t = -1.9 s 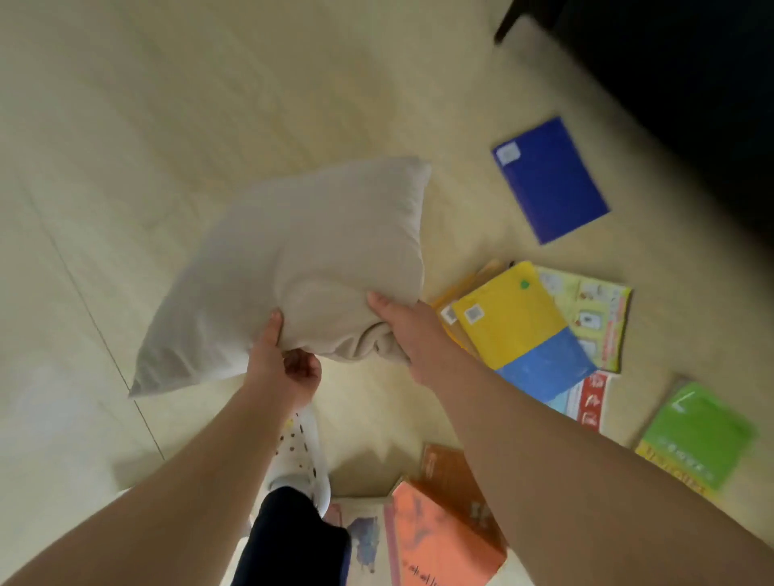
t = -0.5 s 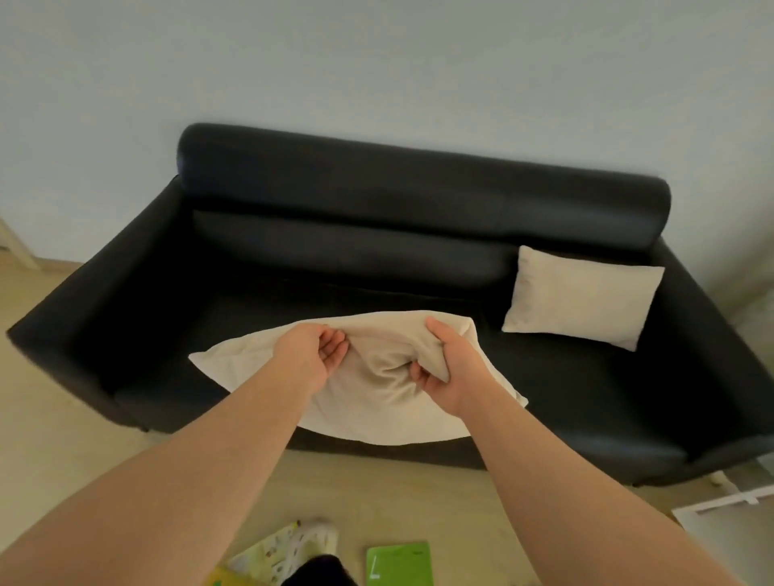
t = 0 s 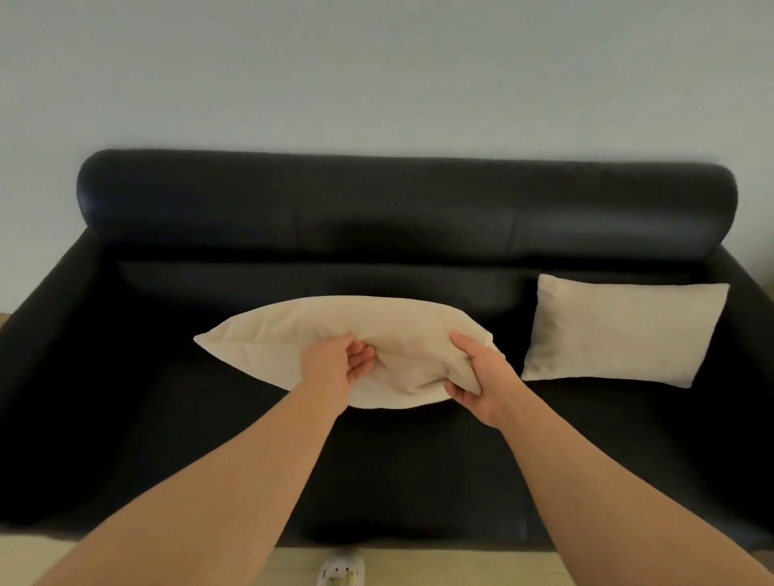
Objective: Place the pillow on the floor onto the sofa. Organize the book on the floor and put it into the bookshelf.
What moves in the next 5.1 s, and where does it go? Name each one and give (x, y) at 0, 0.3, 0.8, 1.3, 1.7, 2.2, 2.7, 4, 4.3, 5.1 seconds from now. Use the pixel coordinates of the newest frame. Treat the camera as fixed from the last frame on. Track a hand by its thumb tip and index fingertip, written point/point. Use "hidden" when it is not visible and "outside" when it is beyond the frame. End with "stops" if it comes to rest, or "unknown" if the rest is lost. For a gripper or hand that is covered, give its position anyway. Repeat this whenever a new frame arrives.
large square beige pillow: (363, 348) (418, 385) (440, 399) (425, 402) (444, 370) (460, 282) (459, 290) stops
left hand: (354, 339)/(360, 340) (448, 395)/(445, 398) (412, 398)/(410, 394) (388, 351)/(337, 356) (379, 320)/(368, 344) (392, 261)/(374, 272) (396, 265)/(378, 278) (451, 501)/(446, 493) outside outside
right hand: (446, 335)/(452, 346) (532, 411)/(534, 417) (510, 398)/(504, 399) (472, 362)/(492, 373) (516, 339)/(510, 355) (530, 280)/(518, 289) (536, 279)/(521, 287) (532, 475)/(533, 473) (369, 579)/(371, 577) outside

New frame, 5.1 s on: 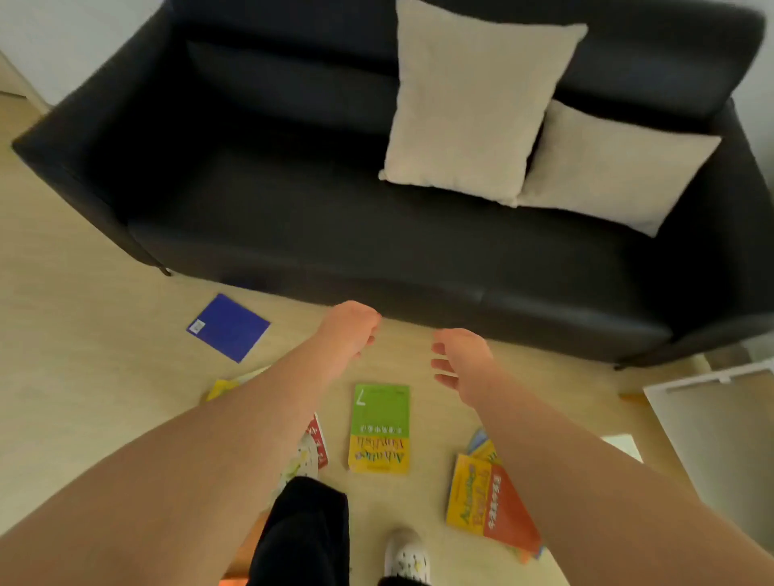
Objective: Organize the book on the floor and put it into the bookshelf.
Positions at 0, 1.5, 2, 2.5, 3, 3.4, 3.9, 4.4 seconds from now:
stack of textbooks with red and yellow English 6 cover: (493, 498) (502, 508) (493, 487) (498, 489) (455, 446) (443, 439) (437, 441) (456, 442)
left hand: (374, 316)/(380, 319) (472, 478)/(462, 463) (481, 468)/(468, 443) (476, 484)/(471, 474) (431, 427)/(422, 416) (413, 430)/(388, 416) (425, 438)/(411, 435) (398, 442)/(410, 425)
right hand: (432, 336)/(430, 339) (493, 491)/(502, 480) (495, 489)/(524, 475) (505, 503)/(538, 526) (467, 476)/(480, 483) (469, 444)/(488, 440) (445, 465)/(452, 469) (465, 467)/(466, 471)

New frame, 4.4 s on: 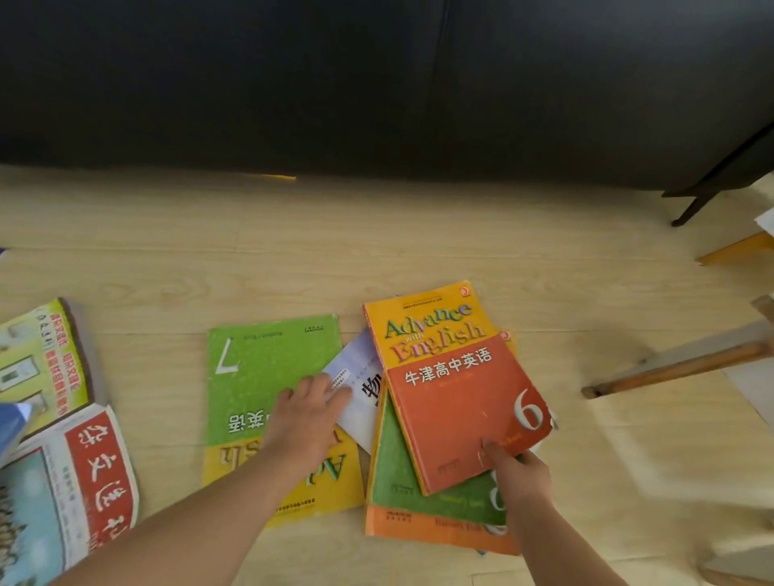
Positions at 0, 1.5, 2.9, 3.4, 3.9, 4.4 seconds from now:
stack of textbooks with red and yellow English 6 cover: (452, 387) (430, 516) (504, 423) (591, 345) hidden hidden
green and yellow English 7 textbook: (272, 411) (531, 381) (430, 407) (472, 278) hidden hidden
left hand: (322, 426)/(346, 382) (479, 289)/(484, 289) (405, 423)/(393, 421) (406, 289)/(363, 306) unknown
right hand: (485, 441)/(488, 450) (584, 455)/(554, 460) (462, 452)/(485, 458) (555, 368)/(565, 358) unknown

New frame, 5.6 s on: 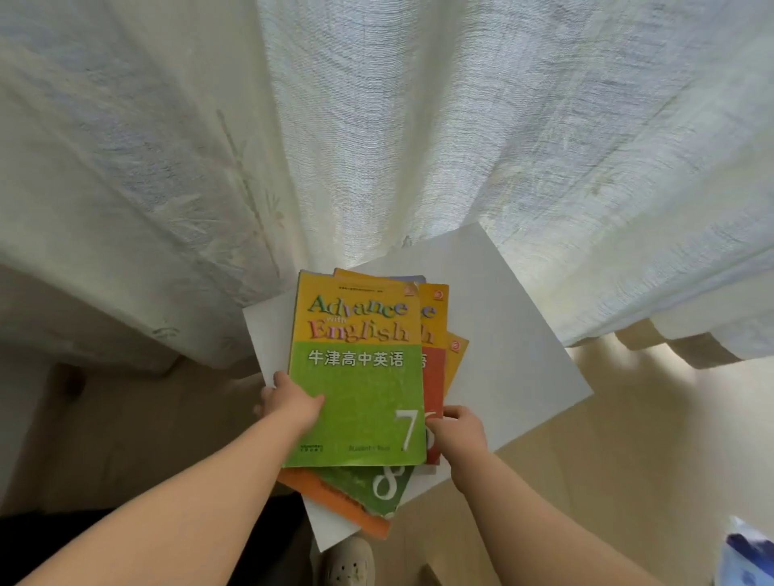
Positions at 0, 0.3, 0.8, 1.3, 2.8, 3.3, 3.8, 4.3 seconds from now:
stack of textbooks with red and yellow English 6 cover: (433, 377) (423, 392) (423, 392) hidden hidden hidden hidden hidden
green and yellow English 7 textbook: (359, 369) (369, 403) outside hidden hidden hidden hidden hidden
left hand: (317, 394)/(280, 377) (420, 397)/(395, 350) outside outside outside outside outside outside
right hand: (429, 416)/(431, 412) (488, 444)/(492, 434) outside outside outside outside outside outside

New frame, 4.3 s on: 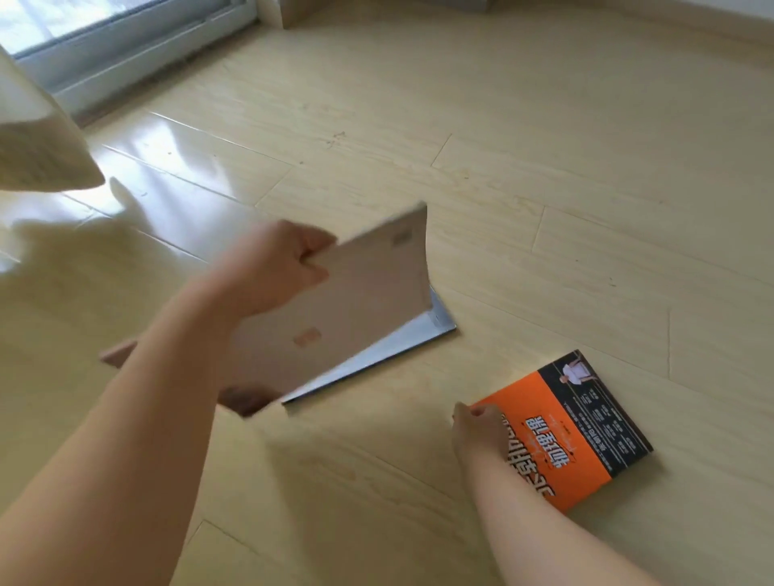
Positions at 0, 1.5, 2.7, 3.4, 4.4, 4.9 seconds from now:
orange and black physics book: (559, 433) (554, 440) (549, 238) (338, 371) (276, 351) hidden
pink physics textbook: (321, 320) (350, 377) (337, 366) (258, 346) (157, 272) hidden
blue math textbook: (393, 342) (248, 382) (234, 381) (300, 472) (268, 480) hidden
left hand: (322, 270)/(350, 266) (470, 423)/(467, 377) (419, 340)/(430, 382) (306, 401)/(250, 390) (207, 361)/(166, 365) unknown
right hand: (460, 405)/(463, 412) (545, 463)/(563, 490) (533, 269)/(553, 272) (417, 404)/(434, 406) (408, 370)/(426, 397) unknown

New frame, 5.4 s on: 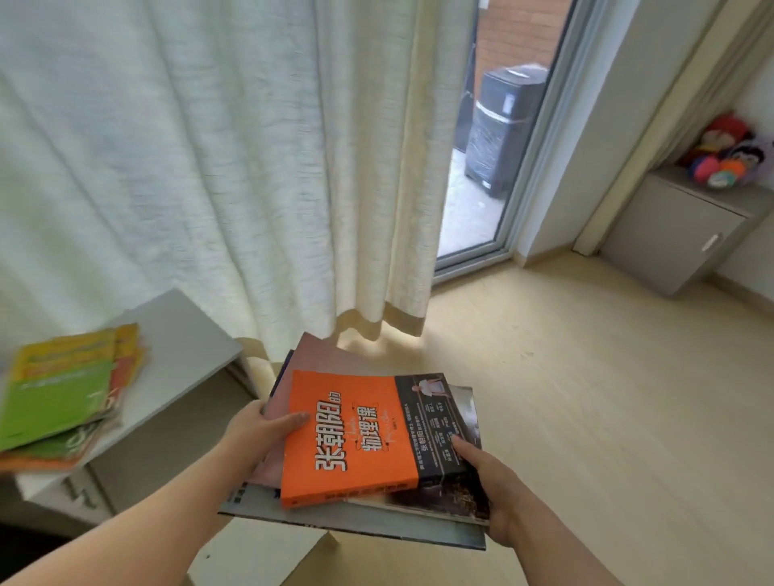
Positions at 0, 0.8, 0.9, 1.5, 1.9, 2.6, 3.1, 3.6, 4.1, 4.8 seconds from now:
stack of textbooks with red and yellow English 6 cover: (123, 375) (123, 375) (123, 375) (123, 353) (107, 350) (105, 366) (105, 366) hidden hidden hidden
green and yellow English 7 textbook: (58, 389) (58, 389) (58, 389) (56, 400) (40, 401) (39, 392) (39, 392) hidden hidden hidden
orange and black physics book: (377, 435) (152, 313) (150, 318) (160, 329) (131, 322) (130, 318) (128, 322) hidden hidden hidden
pink physics textbook: (317, 360) (154, 279) (161, 297) (185, 300) (151, 291) (143, 284) (162, 294) hidden hidden hidden
blue math textbook: (357, 522) (120, 347) (125, 351) (124, 353) (88, 338) (77, 315) (89, 338) hidden hidden hidden
left hand: (313, 416)/(292, 411) (140, 321)/(135, 320) (138, 335)/(142, 333) (128, 384)/(129, 351) (121, 364)/(109, 347) (127, 361)/(126, 346) (218, 390)/(225, 387) outside outside outside
right hand: (442, 443)/(428, 459) (211, 356)/(218, 362) (212, 366)/(219, 373) (205, 391)/(221, 403) (162, 384)/(178, 397) (150, 376)/(167, 384) (239, 425)/(245, 434) outside outside outside

